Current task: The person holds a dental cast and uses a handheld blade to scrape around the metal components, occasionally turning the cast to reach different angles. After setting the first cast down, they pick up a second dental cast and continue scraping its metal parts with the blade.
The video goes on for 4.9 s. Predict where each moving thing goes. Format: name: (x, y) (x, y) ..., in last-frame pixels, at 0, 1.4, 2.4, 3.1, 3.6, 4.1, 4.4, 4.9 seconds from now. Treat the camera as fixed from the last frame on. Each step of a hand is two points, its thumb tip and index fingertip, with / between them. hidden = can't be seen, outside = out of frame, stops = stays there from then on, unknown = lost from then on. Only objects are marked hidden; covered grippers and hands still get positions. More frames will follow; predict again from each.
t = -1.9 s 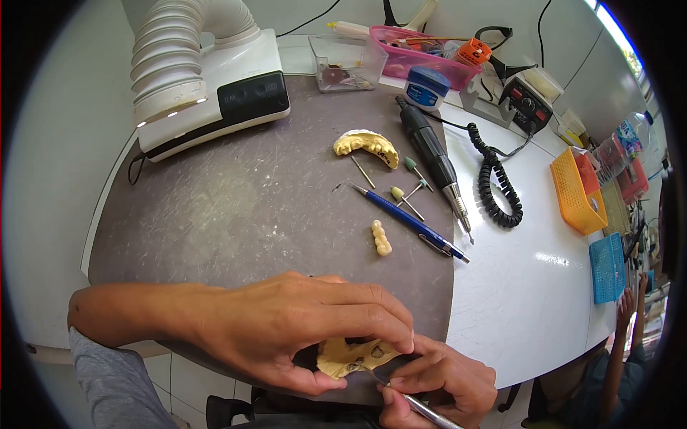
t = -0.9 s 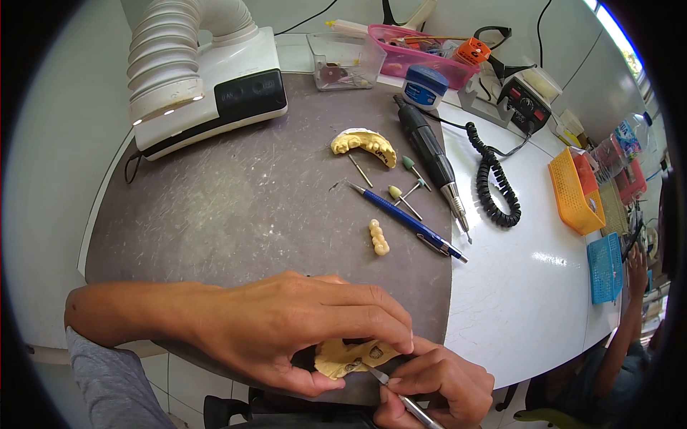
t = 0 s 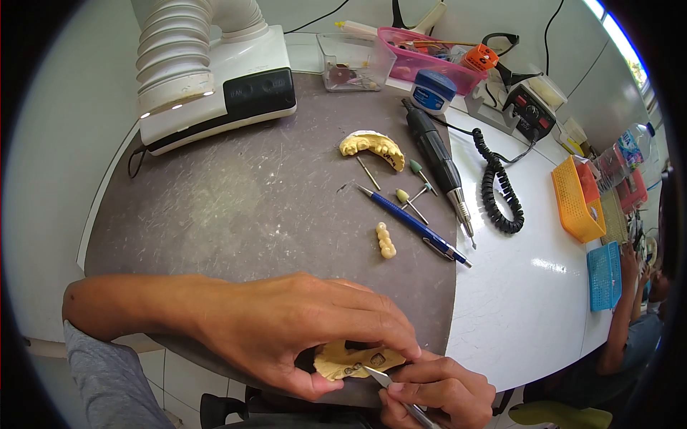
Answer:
yellow dental cast with metal parts: (351, 360) (348, 358) (347, 358) (347, 359) (349, 355) (347, 358) (381, 318) (379, 320)
metal scalpel blade: (404, 400) (397, 401) (396, 402) (397, 403) (417, 409) (445, 411) (431, 407) (382, 389)
left hand: (339, 387)/(418, 350) (333, 378)/(422, 354) (328, 377)/(419, 358) (328, 378)/(422, 357) (335, 397)/(414, 337) (336, 336)/(356, 303) (342, 355)/(342, 327) (339, 375)/(331, 352)
right hand: (376, 393)/(401, 392) (371, 391)/(394, 393) (369, 392)/(393, 392) (367, 397)/(387, 393) (396, 417)/(420, 404) (417, 400)/(439, 394) (411, 395)/(429, 386) (362, 376)/(384, 377)

